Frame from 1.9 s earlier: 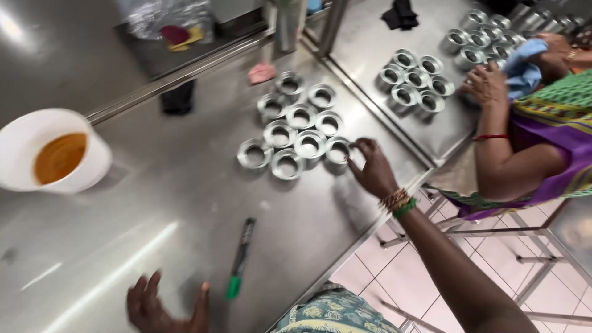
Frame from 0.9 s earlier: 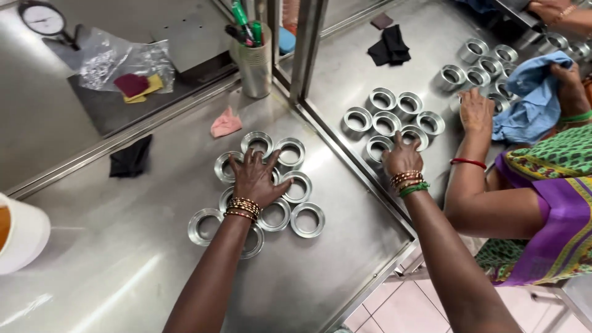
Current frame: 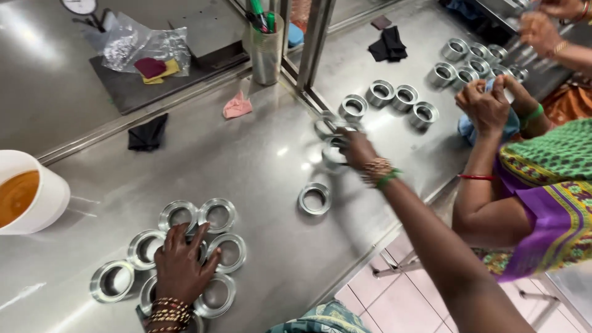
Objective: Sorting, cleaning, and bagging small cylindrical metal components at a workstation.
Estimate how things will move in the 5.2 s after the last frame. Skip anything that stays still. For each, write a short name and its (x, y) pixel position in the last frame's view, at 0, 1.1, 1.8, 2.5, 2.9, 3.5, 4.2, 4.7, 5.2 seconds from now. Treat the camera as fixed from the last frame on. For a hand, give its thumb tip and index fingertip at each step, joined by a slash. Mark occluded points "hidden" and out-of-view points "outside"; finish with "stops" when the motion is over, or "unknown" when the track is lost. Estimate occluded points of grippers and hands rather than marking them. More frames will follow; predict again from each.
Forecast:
black marker with green end: outside outside outside outside outside outside (178, 319) outside outside
green marker cap: outside outside outside outside outside outside outside (133, 322) (131, 319)
steel cylindrical ring: (113, 280) hidden hidden (116, 313) stops
steel cylindrical ring: (216, 215) (199, 239) stops
steel cylindrical ring: (327, 125) (241, 181) (241, 181) (212, 215) (207, 231) stops
steel cylindrical ring: hidden (276, 151) (276, 151) (240, 193) (232, 204) stops
steel cylindrical ring: (227, 253) hidden hidden (185, 305) stops
steel cylindrical ring: (337, 152) (257, 208) (244, 215) (219, 253) (218, 266) stops
steel cylindrical ring: hidden (277, 186) (276, 191) (255, 221) (247, 236) stops
steel cylindrical ring: (353, 106) (353, 106) (362, 110) (345, 128) (279, 194) (256, 224) stops
steel cylindrical ring: (380, 92) (387, 82) (384, 92) (369, 123) (297, 179) (274, 204) stops
steel cylindrical ring: (215, 295) hidden hidden (233, 307) stops
steel cylindrical ring: (314, 199) (310, 210) (283, 227) (261, 262) (261, 277) stops
steel cylindrical ring: hidden (423, 107) (409, 130) (364, 152) (294, 226) (269, 260) stops
steel cylindrical ring: (405, 96) (412, 76) (409, 100) (347, 162) (304, 204) (290, 230) stops
steel cylindrical ring: (188, 324) hidden hidden outside stops
left hand: (218, 250)/(205, 222) (319, 200)/(312, 175) (289, 207)/(285, 177) (269, 239)/(259, 209) (246, 271)/(215, 235) outside outside (128, 322)/(113, 307) (127, 317)/(109, 303)
right hand: (344, 149)/(338, 129) (376, 95)/(401, 91) (363, 116)/(382, 108) (364, 147)/(354, 132) (300, 204)/(292, 185) outside/(178, 325) (193, 296)/(184, 286) outside outside

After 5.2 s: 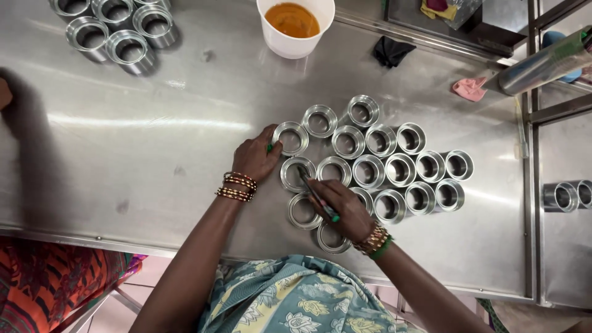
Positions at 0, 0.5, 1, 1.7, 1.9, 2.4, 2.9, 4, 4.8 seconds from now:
black marker with green end: (318, 196) (351, 161) (381, 166) (393, 148) (401, 184) (327, 232) (345, 241) (375, 217) (396, 170)
green marker cap: (270, 146) (205, 167) (202, 170) (206, 172) (189, 191) (203, 226) (204, 223) (203, 215) (202, 212)
left hand: (280, 142)/(275, 123) (219, 156)/(219, 156) (216, 159)/(217, 161) (217, 163)/(216, 165) (200, 180)/(198, 181) (209, 207)/(206, 213) (208, 205)/(207, 212) (207, 199)/(201, 206) (203, 197)/(197, 205)
right hand: (312, 200)/(310, 177) (343, 165)/(343, 143) (365, 172)/(363, 150) (379, 156)/(381, 135) (389, 196)/(391, 175) (322, 241)/(317, 219) (340, 245)/(334, 224) (364, 222)/(359, 199) (378, 176)/(387, 154)

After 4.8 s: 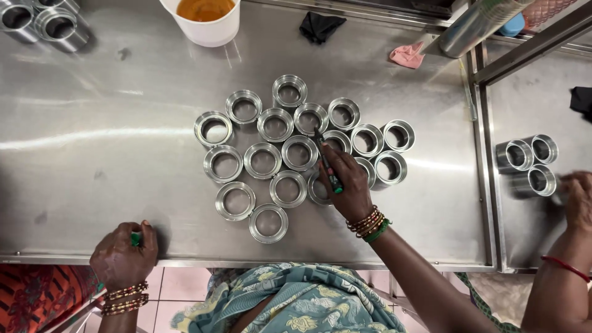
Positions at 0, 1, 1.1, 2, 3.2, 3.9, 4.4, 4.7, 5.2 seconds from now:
black marker with green end: (327, 162) (378, 184) (365, 197) (362, 142) (369, 169) (412, 130) (415, 167) (443, 176) (444, 136)
green marker cap: (136, 239) (133, 239) (133, 236) (128, 242) (121, 240) (125, 236) (117, 243) (112, 244) (129, 236)
left hand: (141, 220)/(136, 229) (140, 219)/(135, 228) (140, 219)/(135, 228) (132, 224)/(129, 233) (127, 228)/(120, 236) (127, 228)/(122, 235) (115, 229)/(110, 236) (98, 222)/(93, 230) (126, 227)/(120, 238)
right hand: (319, 167)/(323, 143) (372, 176)/(375, 165) (353, 191)/(351, 177) (360, 136)/(352, 148) (388, 158)/(378, 171) (414, 123)/(402, 139) (419, 158)/(412, 169) (451, 170)/(437, 181) (453, 128)/(441, 136)

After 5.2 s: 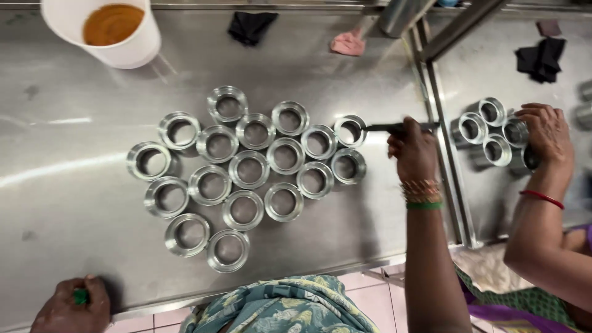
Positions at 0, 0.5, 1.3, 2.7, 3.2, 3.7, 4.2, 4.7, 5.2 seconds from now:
black marker with green end: (401, 128) (338, 108) (149, 303) (342, 96) stops
green marker cap: (80, 296) (74, 309) (149, 304) (344, 127) stops
small pink cloth: (348, 43) (348, 43) (348, 43) (352, 56) (355, 60) (141, 181) outside outside (11, 323)
left hand: (85, 280)/(81, 293) (87, 284)/(84, 296) (118, 277)/(174, 269) (157, 204)/(163, 154) (156, 209)/(160, 155) (180, 174)/(185, 135) (141, 229)/(125, 199) (103, 243)/(124, 209) (116, 234)/(83, 217)
right hand: (409, 117)/(399, 126) (350, 93)/(345, 102) (166, 272)/(170, 274) (371, 60)/(371, 39) (357, 50)/(355, 50) (215, 125)/(209, 126) (142, 206)/(135, 196) (134, 211)/(125, 200) (161, 207)/(153, 193)

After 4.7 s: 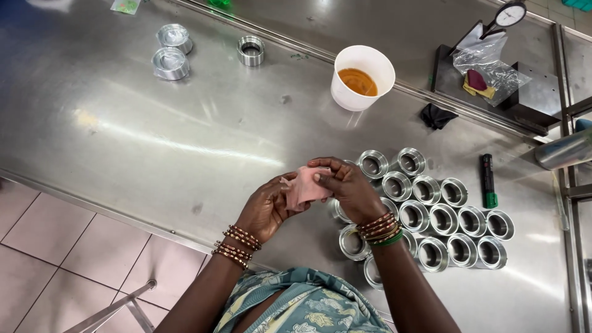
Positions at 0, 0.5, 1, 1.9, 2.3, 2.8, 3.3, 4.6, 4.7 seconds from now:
small pink cloth: (307, 186) (297, 187) (295, 190) (302, 193) (290, 192) (307, 176) (354, 82) (340, 175) (339, 185)
steel cylindrical ring: hidden hidden hidden hidden hidden hidden hidden (333, 184) (309, 176)
left hand: (288, 185)/(298, 173) (279, 188)/(265, 166) (283, 187)/(267, 155) (285, 193)/(289, 178) (290, 196)/(267, 159) (291, 202)/(270, 153) (315, 197)/(310, 162) (330, 211)/(318, 175) (305, 197)/(297, 164)
right hand: (316, 175)/(310, 166) (316, 186)/(313, 175) (303, 185)/(298, 175) (312, 181)/(304, 174) (300, 188)/(301, 175) (316, 174)/(310, 165) (366, 79)/(362, 65) (332, 177)/(319, 173) (355, 177)/(346, 169)

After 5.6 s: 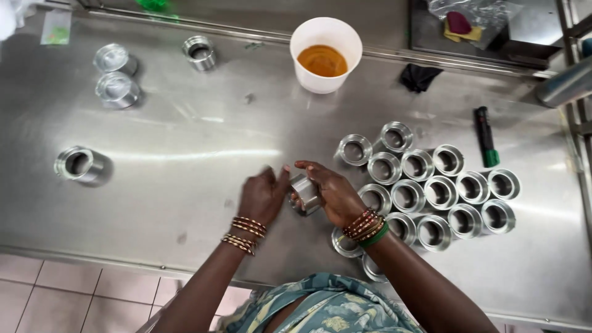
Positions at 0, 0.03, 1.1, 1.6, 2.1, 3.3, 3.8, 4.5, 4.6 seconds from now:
small pink cloth: hidden hidden hidden (439, 174) (423, 170) (347, 186) (331, 172) (331, 186) (347, 201)
steel cylindrical ring: (355, 150) (355, 150) (310, 177) (248, 138) (202, 126) stops
steel cylindrical ring: (384, 167) (384, 167) (384, 167) (384, 167) (390, 157) (262, 184) (129, 190) stops
steel cylindrical ring: (304, 194) (303, 194) hidden (152, 120) stops
steel cylindrical ring: (374, 200) (374, 200) (374, 200) (374, 200) (374, 200) (374, 200) (297, 187) (321, 188) (288, 183)
left hand: (286, 176)/(276, 184) (288, 181)/(276, 178) (285, 174)/(280, 179) (281, 156)/(271, 124) (368, 177)/(363, 145) (262, 196)/(251, 165) (298, 209)/(287, 174) (327, 199)/(318, 170) (289, 201)/(279, 168)
right hand: (311, 168)/(296, 167) (310, 167)/(294, 167) (295, 174)/(292, 166) (456, 165)/(446, 157) (440, 160)/(432, 150) (354, 172)/(341, 162) (336, 157)/(323, 152) (333, 175)/(320, 167) (359, 188)/(349, 174)

